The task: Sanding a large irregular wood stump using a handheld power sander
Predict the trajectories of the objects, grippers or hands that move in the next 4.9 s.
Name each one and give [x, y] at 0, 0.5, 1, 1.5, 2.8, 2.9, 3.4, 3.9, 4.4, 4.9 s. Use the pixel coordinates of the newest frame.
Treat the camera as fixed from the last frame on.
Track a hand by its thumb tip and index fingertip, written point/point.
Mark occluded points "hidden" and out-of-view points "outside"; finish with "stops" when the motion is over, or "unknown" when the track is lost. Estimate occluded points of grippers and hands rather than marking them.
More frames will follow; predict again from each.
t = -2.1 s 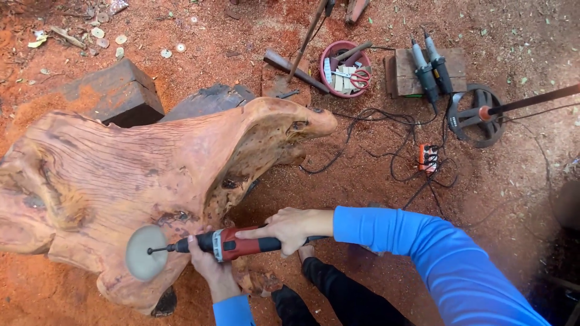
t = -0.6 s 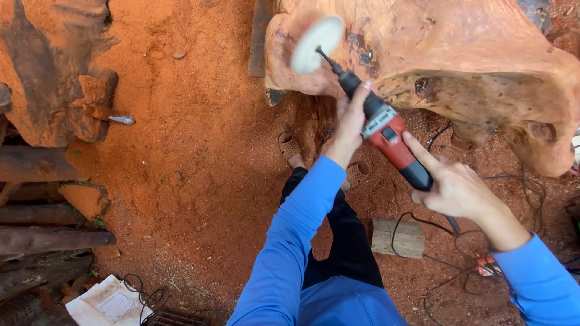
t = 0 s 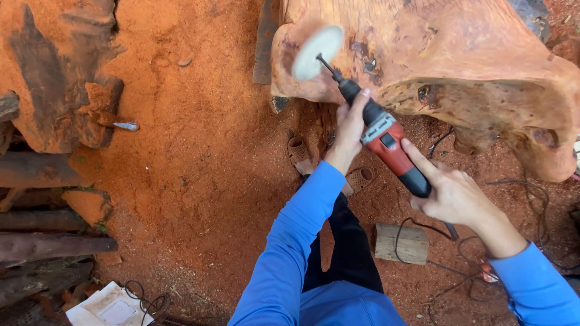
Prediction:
red and black power sander with round disc: [382, 133] [392, 144] [405, 138] [412, 132] [435, 113] [433, 111] [446, 116] [448, 132] [445, 142] [418, 124]
left hand: [367, 92]/[371, 99] [376, 99]/[384, 102] [391, 92]/[398, 101] [391, 90]/[397, 98] [404, 78]/[412, 85] [402, 76]/[411, 83] [411, 84]/[419, 89] [417, 96]/[426, 99] [417, 103]/[425, 106] [399, 84]/[402, 90]
right hand: [414, 203]/[404, 140] [418, 216]/[414, 151] [428, 206]/[427, 143] [441, 218]/[442, 178] [505, 180]/[482, 120] [503, 176]/[480, 117] [531, 182]/[496, 119] [523, 204]/[497, 141] [513, 215]/[493, 155] [470, 198]/[458, 140]

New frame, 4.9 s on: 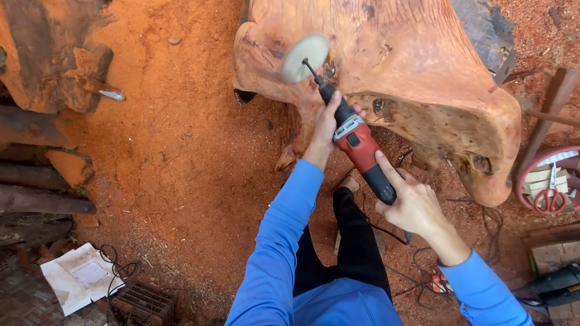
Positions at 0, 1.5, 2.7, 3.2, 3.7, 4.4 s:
red and black power sander with round disc: [351, 132] [297, 110] [234, 114] [240, 116] [236, 132] [236, 134]
left hand: [342, 92]/[348, 97] [297, 66]/[300, 74] [238, 69]/[246, 72] [235, 66]/[245, 67] [224, 86]/[243, 73] [224, 94]/[245, 84]
right hand: [379, 206]/[378, 152] [302, 185]/[317, 134] [224, 184]/[250, 143] [235, 189]/[262, 146] [239, 202]/[255, 156] [241, 205]/[252, 159]

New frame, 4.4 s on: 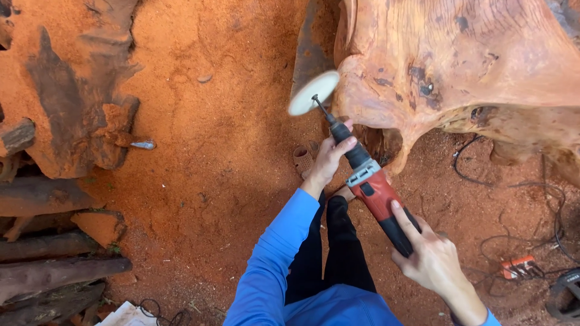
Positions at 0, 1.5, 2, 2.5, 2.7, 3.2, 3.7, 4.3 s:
red and black power sander with round disc: [366, 178] [374, 176] [378, 164] [380, 162] [383, 170] [400, 174] [413, 168] [419, 168]
left hand: [354, 140]/[353, 122] [363, 133]/[368, 139] [380, 122]/[373, 125] [380, 117]/[374, 121] [383, 122]/[374, 127] [409, 130]/[397, 127] [425, 124]/[406, 126] [430, 124]/[411, 129]
right hand: [392, 254]/[396, 202] [405, 245]/[403, 197] [401, 240]/[406, 190] [401, 237]/[407, 186] [403, 243]/[409, 193] [405, 249]/[423, 199] [421, 246]/[438, 194] [430, 248]/[445, 195]

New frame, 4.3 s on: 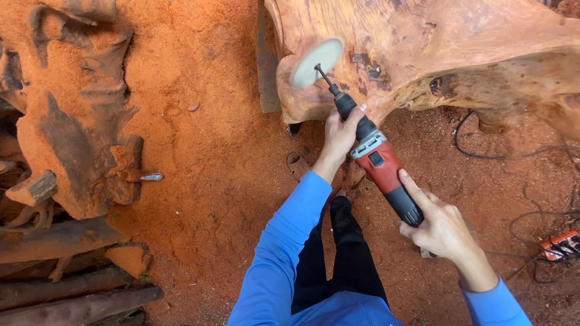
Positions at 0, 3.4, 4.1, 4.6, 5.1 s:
red and black power sander with round disc: [371, 149] [314, 264] [399, 203] [379, 151] [338, 123]
left hand: [368, 104]/[359, 112] [290, 233]/[293, 238] [379, 160]/[378, 168] [378, 103]/[375, 109] [337, 79]/[335, 80]
right hand: [398, 229]/[402, 172] [324, 296]/[318, 247] [393, 227]/[408, 172] [389, 227]/[413, 171] [347, 197]/[368, 142]

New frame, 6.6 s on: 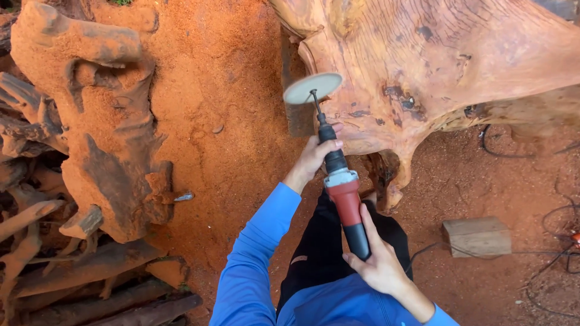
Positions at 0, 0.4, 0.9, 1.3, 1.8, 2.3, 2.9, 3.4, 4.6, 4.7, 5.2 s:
red and black power sander with round disc: [342, 185] [338, 186] [339, 193] [340, 196] [342, 172] [339, 170] [342, 185] [352, 176] [379, 155] [376, 149] [380, 142]
left hand: [339, 143]/[343, 127] [338, 146]/[343, 128] [340, 155]/[341, 131] [337, 157]/[338, 132] [343, 129]/[346, 123] [334, 132]/[341, 133] [334, 146]/[343, 129] [347, 133]/[355, 120] [369, 111]/[369, 99] [365, 106]/[364, 94] [364, 96]/[361, 90]
right hand: [347, 257]/[364, 204] [339, 256]/[360, 207] [341, 262]/[360, 214] [347, 265]/[361, 215] [345, 242]/[363, 187] [353, 240]/[362, 187] [353, 254]/[364, 201] [357, 247]/[373, 193] [395, 230]/[403, 172] [397, 223]/[403, 166] [414, 217]/[411, 158]

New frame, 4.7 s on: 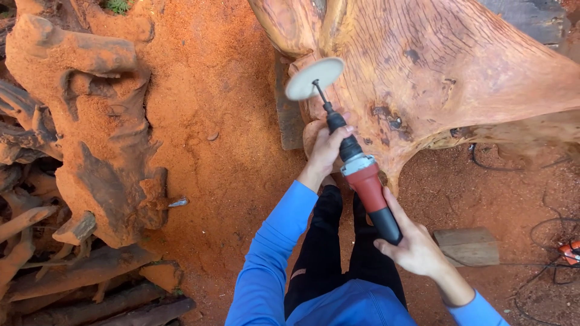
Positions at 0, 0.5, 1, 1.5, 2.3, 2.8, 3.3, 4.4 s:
red and black power sander with round disc: [361, 170] [364, 164] [356, 144] [363, 128] [344, 150] [342, 156] [344, 166] [382, 149]
left hand: [351, 128]/[351, 114] [349, 119]/[348, 111] [342, 101]/[342, 95] [347, 81]/[348, 87] [326, 110]/[334, 110] [325, 118]/[334, 114] [328, 130]/[336, 120] [384, 103]/[381, 109]
right hand: [379, 244]/[386, 187] [395, 238]/[393, 180] [390, 217]/[384, 159] [395, 206]/[393, 142] [380, 219]/[372, 164] [370, 226]/[367, 170] [376, 237]/[371, 179] [391, 223]/[404, 170]

